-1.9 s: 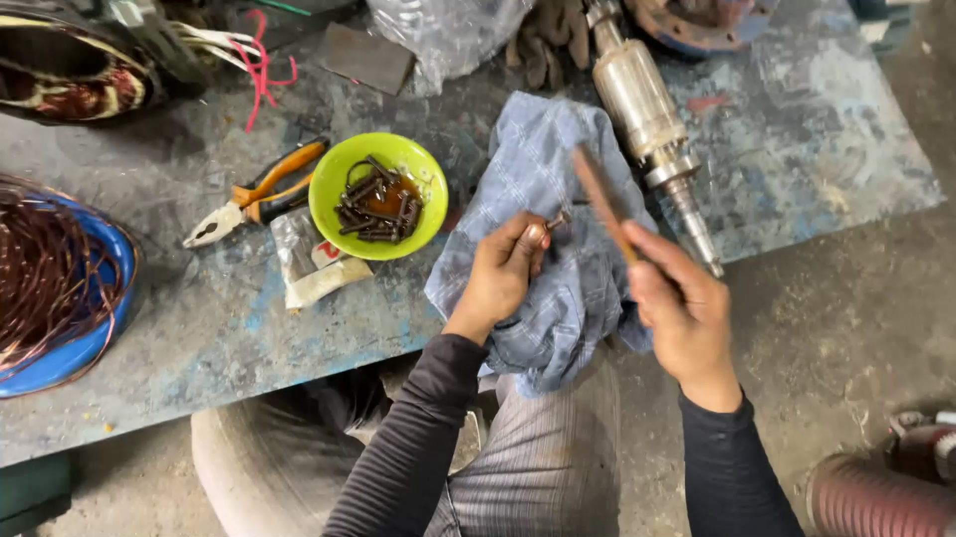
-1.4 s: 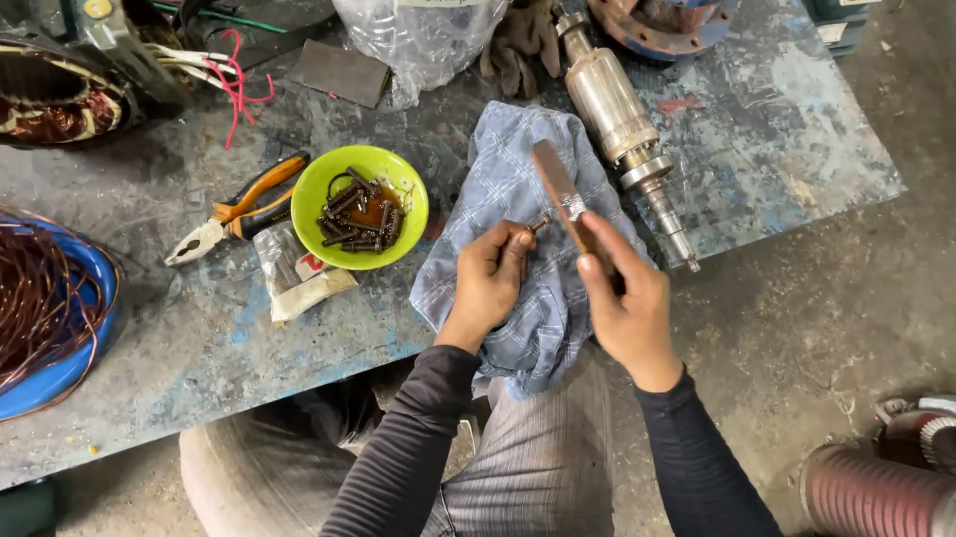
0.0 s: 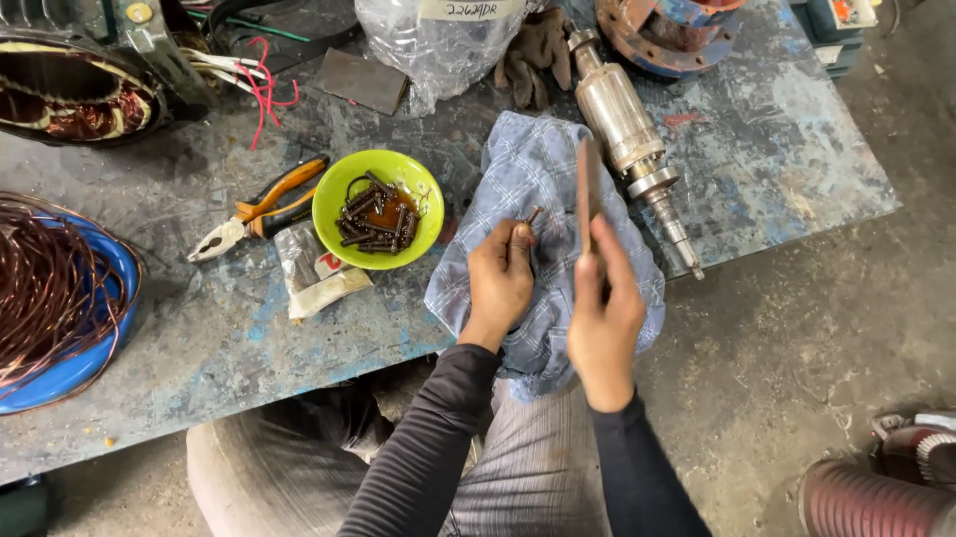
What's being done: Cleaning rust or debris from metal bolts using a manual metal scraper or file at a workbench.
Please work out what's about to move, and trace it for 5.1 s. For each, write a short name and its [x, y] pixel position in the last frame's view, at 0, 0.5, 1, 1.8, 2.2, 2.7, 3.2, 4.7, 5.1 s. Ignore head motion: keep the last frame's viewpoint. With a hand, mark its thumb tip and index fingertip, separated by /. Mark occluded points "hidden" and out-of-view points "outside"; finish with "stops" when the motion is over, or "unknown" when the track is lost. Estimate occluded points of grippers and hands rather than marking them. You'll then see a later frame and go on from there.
wooden-handled wire brush: [587, 213] [572, 245] [556, 256] [582, 208] [551, 215] [546, 228] [547, 228] [559, 235] [605, 198]
rusty metal bolt: [530, 218] [543, 225] [539, 239] [537, 220] [534, 226] hidden hidden hidden [563, 240]
left hand: [517, 228]/[532, 241] [534, 234]/[544, 245] [537, 239]/[543, 241] [525, 230]/[539, 241] [523, 230]/[538, 248] [523, 235]/[536, 254] [527, 236]/[538, 257] [542, 246]/[543, 254] [555, 251]/[556, 250]
right hand: [584, 255]/[596, 219] [567, 287]/[577, 249] [551, 293]/[554, 257] [571, 255]/[582, 216] [547, 260]/[547, 227] [548, 270]/[538, 240] [554, 273]/[543, 244] [562, 271]/[550, 241] [595, 241]/[598, 231]

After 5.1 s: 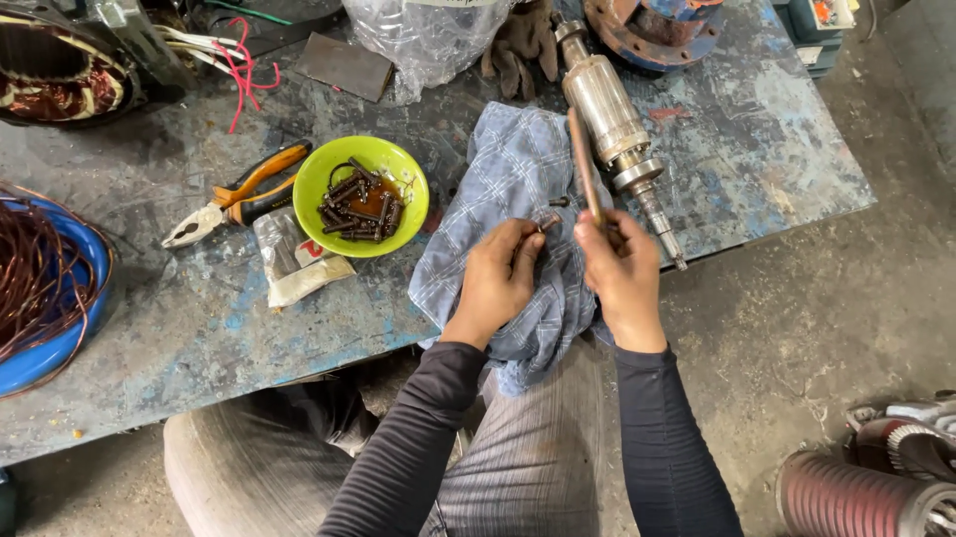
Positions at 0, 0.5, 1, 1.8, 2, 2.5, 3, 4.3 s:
wooden-handled wire brush: [589, 182] [577, 178] [548, 203] [548, 214] [552, 234] [544, 226] [542, 217] [556, 189]
rusty metal bolt: [547, 224] [553, 230] [535, 225] hidden hidden hidden hidden [524, 205]
left hand: [539, 235]/[539, 235] [546, 241]/[546, 248] [529, 232]/[532, 248] [541, 240]/[531, 253] [530, 231]/[529, 245] [518, 226]/[521, 241] [527, 230]/[524, 247] [514, 216]/[524, 236]
right hand: [578, 225]/[581, 216] [564, 226]/[565, 221] [568, 240]/[577, 205] [558, 251]/[560, 224] [560, 270]/[561, 242] [555, 265]/[555, 239] [552, 251]/[552, 225] [562, 243]/[575, 199]

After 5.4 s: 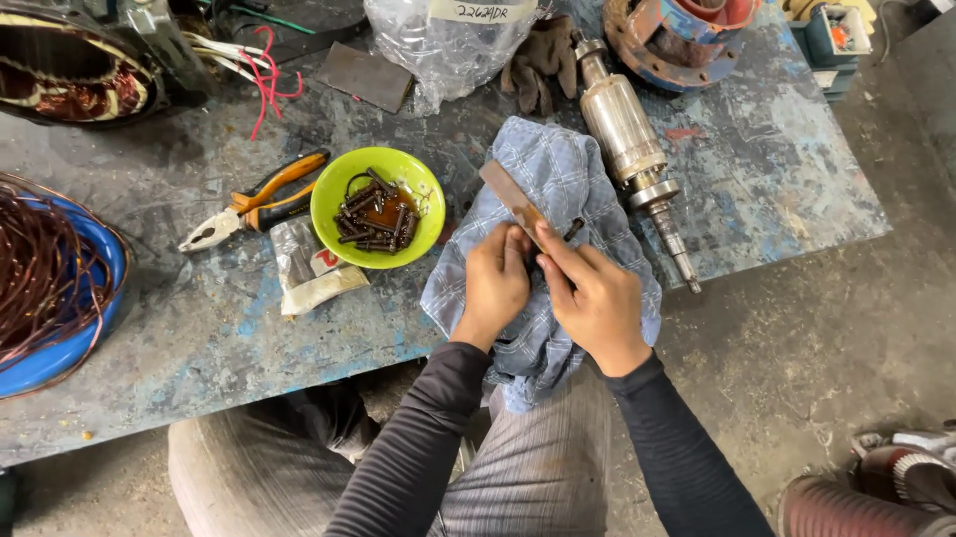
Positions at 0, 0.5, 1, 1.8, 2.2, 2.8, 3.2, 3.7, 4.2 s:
wooden-handled wire brush: [532, 219] [543, 236] [558, 251] [553, 225] [551, 246] [599, 258] [615, 194] stops
rusty metal bolt: hidden hidden hidden hidden hidden [518, 210] [531, 222] [546, 235] [551, 231]
left hand: [512, 231]/[528, 247] [500, 225]/[519, 246] [501, 224]/[519, 242] [535, 238]/[539, 255] [519, 233]/[532, 252] [502, 224]/[520, 248] [514, 228]/[528, 255] [545, 243]/[544, 251] [542, 242]/[542, 243]
right hand: [543, 257]/[533, 232] [556, 275]/[547, 247] [567, 290]/[565, 263] [562, 271]/[565, 239] [558, 284]/[561, 255] [604, 294]/[610, 260] [614, 227]/[588, 223] [561, 218]/[553, 222] [575, 221]/[563, 205]

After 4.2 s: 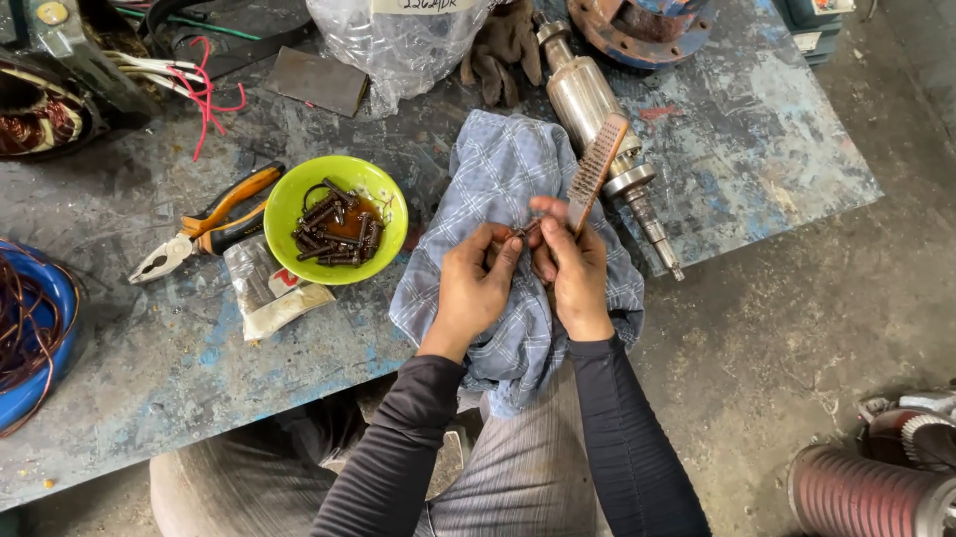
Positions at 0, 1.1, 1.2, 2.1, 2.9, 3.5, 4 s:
wooden-handled wire brush: [587, 183] [520, 225] [518, 221] [596, 190] [588, 190] [519, 223] [513, 223]
left hand: [517, 242]/[517, 243] [503, 233]/[510, 245] [501, 234]/[510, 247] [527, 250]/[526, 253] [520, 240]/[529, 256] [508, 232]/[513, 256] [499, 221]/[509, 247]
right hand: [549, 217]/[536, 201] [531, 265]/[516, 224] [528, 261]/[513, 219] [553, 218]/[545, 235] [546, 227]/[539, 227] [529, 264]/[523, 213] [524, 264]/[515, 212]

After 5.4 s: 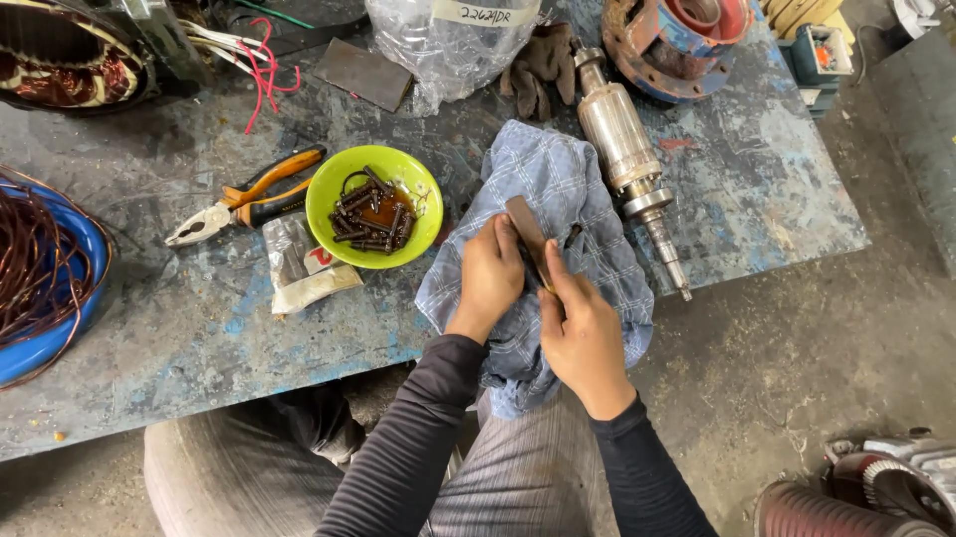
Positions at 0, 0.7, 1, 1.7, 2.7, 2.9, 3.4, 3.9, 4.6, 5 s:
wooden-handled wire brush: [542, 261] [542, 240] [546, 254] [533, 225] [545, 211] [567, 234] [560, 211] [612, 209] [615, 210] [606, 227]
rusty metal bolt: hidden hidden hidden hidden hidden [533, 231] [542, 242] [556, 240] stops
left hand: [503, 221]/[515, 241] [509, 228]/[518, 250] [521, 228]/[524, 252] [518, 229]/[524, 253] [533, 239]/[537, 263] [514, 230]/[520, 254] [534, 239]/[536, 263] [547, 245]/[542, 260] [556, 252]/[548, 259] [536, 238]/[540, 256]
right hand: [546, 294]/[544, 246] [549, 279]/[549, 229] [546, 289]/[552, 240] [536, 261]/[539, 210] [545, 243]/[550, 204] [567, 270]/[577, 230] [554, 243]/[566, 204] [573, 237]/[570, 234] [575, 242]/[567, 233] [615, 248]/[577, 232]

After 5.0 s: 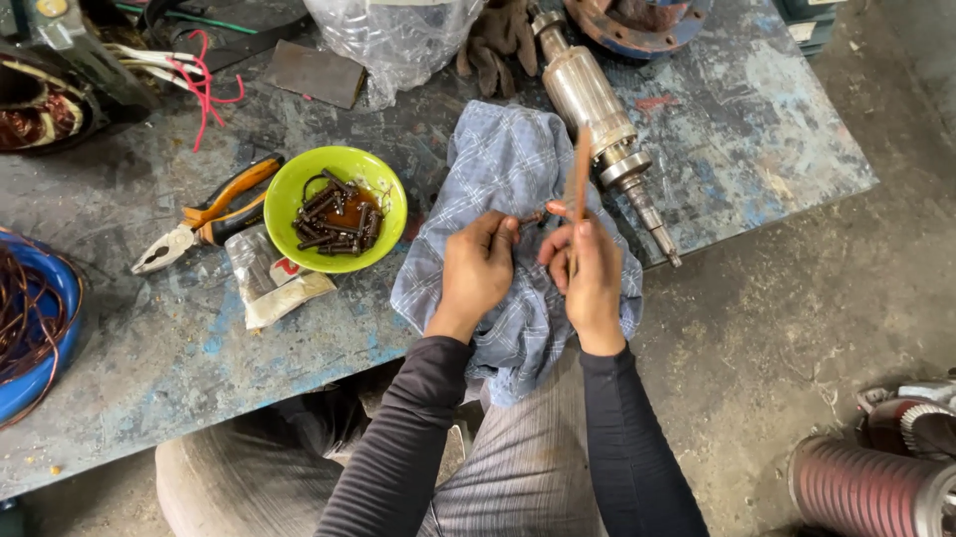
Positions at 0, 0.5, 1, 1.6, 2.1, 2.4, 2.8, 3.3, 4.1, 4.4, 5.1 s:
wooden-handled wire brush: [578, 200] [526, 220] [524, 247] [548, 258] [573, 177] [577, 176] [537, 218] [528, 197] [529, 227] [524, 200] [537, 252]
rusty metal bolt: [532, 219] hidden hidden [503, 202] [533, 216] [534, 220] [523, 227] [517, 226] [517, 230] [514, 228] [504, 213]
left hand: [510, 219]/[517, 237] [507, 215]/[515, 234] [492, 214]/[500, 231] [483, 208]/[497, 220] [527, 229]/[524, 229] [526, 229]/[524, 217] [524, 231]/[525, 222] [514, 229]/[519, 217] [518, 224]/[518, 218] [514, 223]/[514, 217] [499, 209]/[500, 208]
right hand: [587, 221]/[550, 209] [528, 248]/[529, 204] [526, 271]/[526, 231] [552, 289]/[556, 241] [554, 208]/[544, 217] [554, 211]/[544, 216] [542, 249]/[544, 216] [525, 223]/[528, 189] [528, 253]/[532, 220] [521, 231]/[525, 196] [539, 283]/[540, 249]

